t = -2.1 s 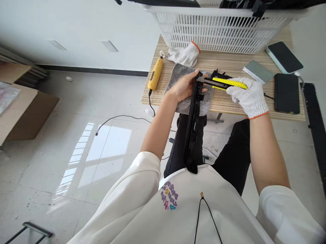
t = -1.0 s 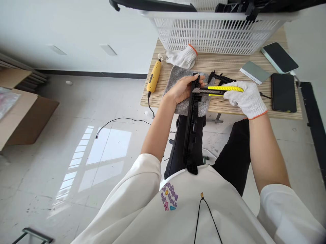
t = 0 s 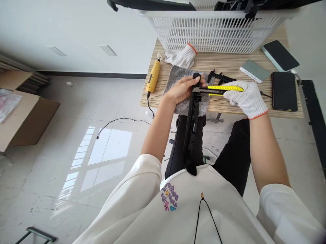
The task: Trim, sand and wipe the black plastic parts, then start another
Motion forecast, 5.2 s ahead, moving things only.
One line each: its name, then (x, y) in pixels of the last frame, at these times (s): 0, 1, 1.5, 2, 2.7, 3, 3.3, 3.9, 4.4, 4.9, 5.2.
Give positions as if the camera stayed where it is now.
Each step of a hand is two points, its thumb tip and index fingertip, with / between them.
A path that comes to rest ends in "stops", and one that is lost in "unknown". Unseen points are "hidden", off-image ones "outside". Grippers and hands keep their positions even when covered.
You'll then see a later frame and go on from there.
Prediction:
long black plastic part: (192, 124) (192, 123) (191, 122) (193, 123) (183, 118) (184, 121) (186, 122) (187, 124) (188, 131) stops
yellow utility knife: (220, 89) (220, 87) (219, 90) (219, 90) (219, 91) (219, 89) (218, 91) (218, 92) (216, 94) stops
left hand: (199, 77)/(202, 71) (196, 73)/(204, 70) (196, 73)/(203, 70) (197, 76)/(202, 71) (194, 72)/(200, 70) (189, 71)/(195, 68) (190, 73)/(194, 70) (191, 83)/(196, 74) (198, 88)/(199, 83) (193, 79)/(202, 81) (193, 82)/(202, 80)
right hand: (223, 95)/(221, 88) (224, 94)/(222, 86) (223, 95)/(221, 87) (223, 95)/(220, 87) (222, 95)/(220, 88) (222, 95)/(220, 87) (222, 96)/(220, 88) (218, 96)/(220, 90) (218, 99)/(219, 93) stops

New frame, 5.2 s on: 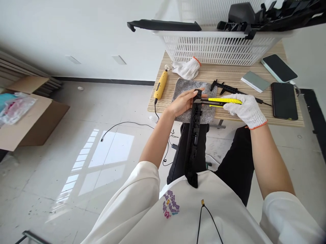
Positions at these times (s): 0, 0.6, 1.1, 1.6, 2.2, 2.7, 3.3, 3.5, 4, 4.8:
long black plastic part: (194, 138) (193, 141) (193, 142) (193, 142) (193, 142) (193, 142) (193, 143) (193, 143) (193, 145) (192, 146)
yellow utility knife: (219, 102) (220, 102) (219, 105) (219, 102) (230, 92) (220, 105) (222, 105) (224, 103) (251, 84) (239, 87)
left hand: (198, 91)/(206, 89) (198, 93)/(205, 88) (197, 93)/(205, 88) (197, 93)/(205, 88) (200, 100)/(207, 92) (195, 85)/(207, 91) (196, 88)/(207, 90) stops
right hand: (221, 108)/(221, 101) (221, 108)/(222, 102) (221, 108)/(220, 102) (223, 106)/(221, 99) (236, 97)/(236, 93) (224, 108)/(223, 101) (226, 107)/(226, 101) (226, 107)/(226, 101) (248, 89)/(255, 80) (235, 95)/(238, 83)

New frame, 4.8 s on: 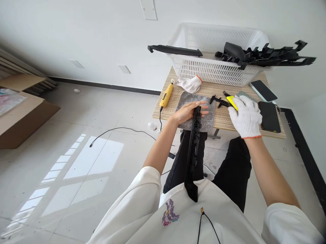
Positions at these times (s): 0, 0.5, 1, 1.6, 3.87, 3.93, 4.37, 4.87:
long black plastic part: (193, 152) (193, 152) (196, 153) (204, 136) (199, 128) (199, 129) (202, 127) (198, 127)
left hand: (200, 102)/(207, 102) (201, 102)/(206, 104) (205, 102)/(209, 99) (209, 139)/(214, 140) (202, 128)/(204, 132) (202, 128)/(204, 132) (205, 127)/(207, 133) (201, 127)/(203, 132)
right hand: (231, 108)/(232, 99) (185, 155)/(198, 156) (189, 156)/(197, 157) (199, 144)/(201, 143) (258, 80)/(270, 91) (254, 84)/(269, 89) (251, 89)/(269, 87) unknown

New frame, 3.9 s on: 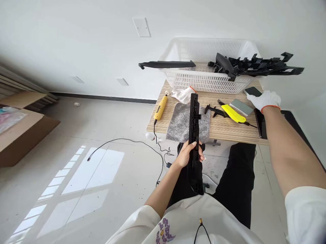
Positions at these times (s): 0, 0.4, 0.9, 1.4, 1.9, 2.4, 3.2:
yellow utility knife: (232, 113) (232, 113) (232, 113) (228, 107) (219, 100) (223, 103) (223, 103)

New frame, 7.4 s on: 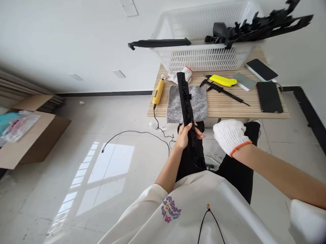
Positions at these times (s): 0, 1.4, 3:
long black plastic part: (189, 121) (194, 116) (196, 116)
left hand: (192, 122)/(195, 125) (199, 119)/(202, 117) (198, 121)/(199, 123)
right hand: (209, 127)/(210, 129) (197, 145)/(198, 139) (262, 70)/(240, 80)

